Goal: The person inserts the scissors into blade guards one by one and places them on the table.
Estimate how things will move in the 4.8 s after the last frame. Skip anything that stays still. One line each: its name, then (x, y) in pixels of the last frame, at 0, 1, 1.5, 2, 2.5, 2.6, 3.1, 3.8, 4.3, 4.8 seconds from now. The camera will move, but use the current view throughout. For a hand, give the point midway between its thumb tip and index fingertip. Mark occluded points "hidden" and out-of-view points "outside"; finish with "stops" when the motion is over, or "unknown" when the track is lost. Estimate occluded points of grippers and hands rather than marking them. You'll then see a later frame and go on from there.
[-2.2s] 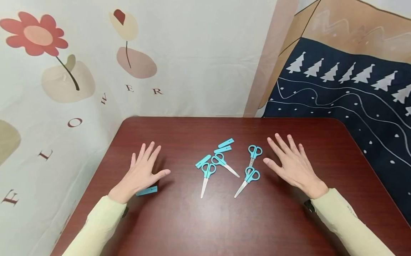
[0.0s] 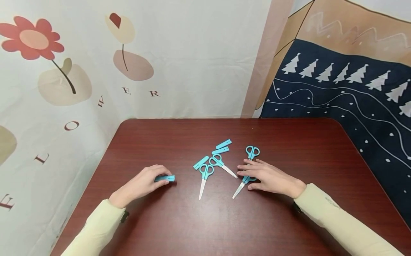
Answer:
turquoise blade guard: (164, 178) (171, 178) (184, 173) (198, 175) (204, 177) (205, 177) (206, 176) (211, 175) (213, 174) (215, 173)
turquoise-handled scissors: (244, 183) (245, 185) (244, 180) (240, 175) (236, 175) (235, 174) (234, 173) stops
left hand: (164, 181) (171, 181) (185, 175) (198, 176) (204, 178) (204, 178) (206, 178) (211, 177) stops
right hand: (238, 182) (240, 187) (240, 182) (236, 179) (232, 178) (232, 177) (230, 177) (228, 176) stops

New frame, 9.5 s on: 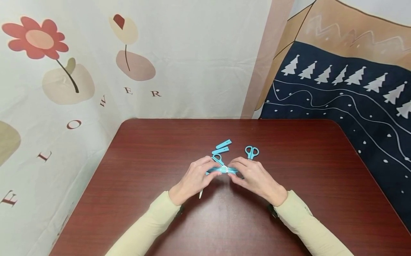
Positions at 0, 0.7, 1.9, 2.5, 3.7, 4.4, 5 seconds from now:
turquoise blade guard: (217, 170) (217, 170) (217, 169) (217, 167) (217, 169) (201, 161) (189, 143)
turquoise-handled scissors: (229, 170) (229, 171) (231, 169) (229, 167) (227, 169) (213, 161) (198, 143)
left hand: (216, 173) (216, 173) (213, 172) (214, 170) (216, 171) (204, 162) (189, 144)
right hand: (224, 173) (223, 173) (226, 172) (224, 170) (222, 171) (228, 163) (246, 159)

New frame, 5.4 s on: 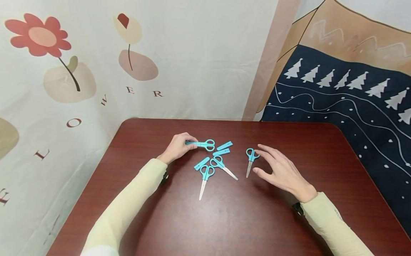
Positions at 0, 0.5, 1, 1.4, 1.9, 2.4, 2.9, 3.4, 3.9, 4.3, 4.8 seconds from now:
turquoise-handled scissors: (250, 161) (250, 161) (250, 161) (251, 161) (252, 161) (252, 161) (252, 161) (252, 161) (255, 160) (261, 159) (262, 159)
turquoise blade guard: (202, 164) (202, 164) (202, 164) (202, 164) (202, 164) (202, 164) (202, 164) (202, 164) (202, 164) (203, 163) (192, 162)
left hand: (191, 145) (189, 146) (189, 146) (188, 145) (187, 155) (186, 161) (187, 163) (190, 163) (193, 165) (199, 167) (190, 166)

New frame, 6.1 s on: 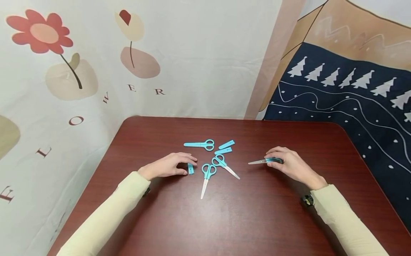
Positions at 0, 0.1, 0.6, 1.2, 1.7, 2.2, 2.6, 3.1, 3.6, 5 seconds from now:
turquoise-handled scissors: (266, 161) (266, 161) (265, 160) (266, 160) (265, 161) (260, 163) (256, 164) (250, 166) (243, 169) (236, 170)
turquoise blade guard: (190, 166) (190, 167) (189, 173) (189, 174) (188, 175) (189, 170) (193, 167) (198, 167) (203, 170) (210, 171)
left hand: (186, 170) (186, 170) (185, 175) (187, 178) (186, 178) (189, 172) (192, 168) (197, 169) (202, 172) (209, 173)
right hand: (261, 163) (261, 163) (260, 162) (261, 162) (260, 163) (255, 165) (252, 166) (245, 170) (239, 172) (232, 174)

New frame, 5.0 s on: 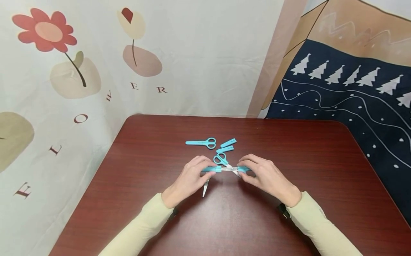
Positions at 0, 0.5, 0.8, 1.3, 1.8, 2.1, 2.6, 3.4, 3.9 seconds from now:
turquoise blade guard: (211, 169) (213, 169) (214, 170) (216, 170) (217, 170) (217, 169) stops
left hand: (210, 171) (211, 170) (213, 171) (214, 172) (215, 171) (216, 170) stops

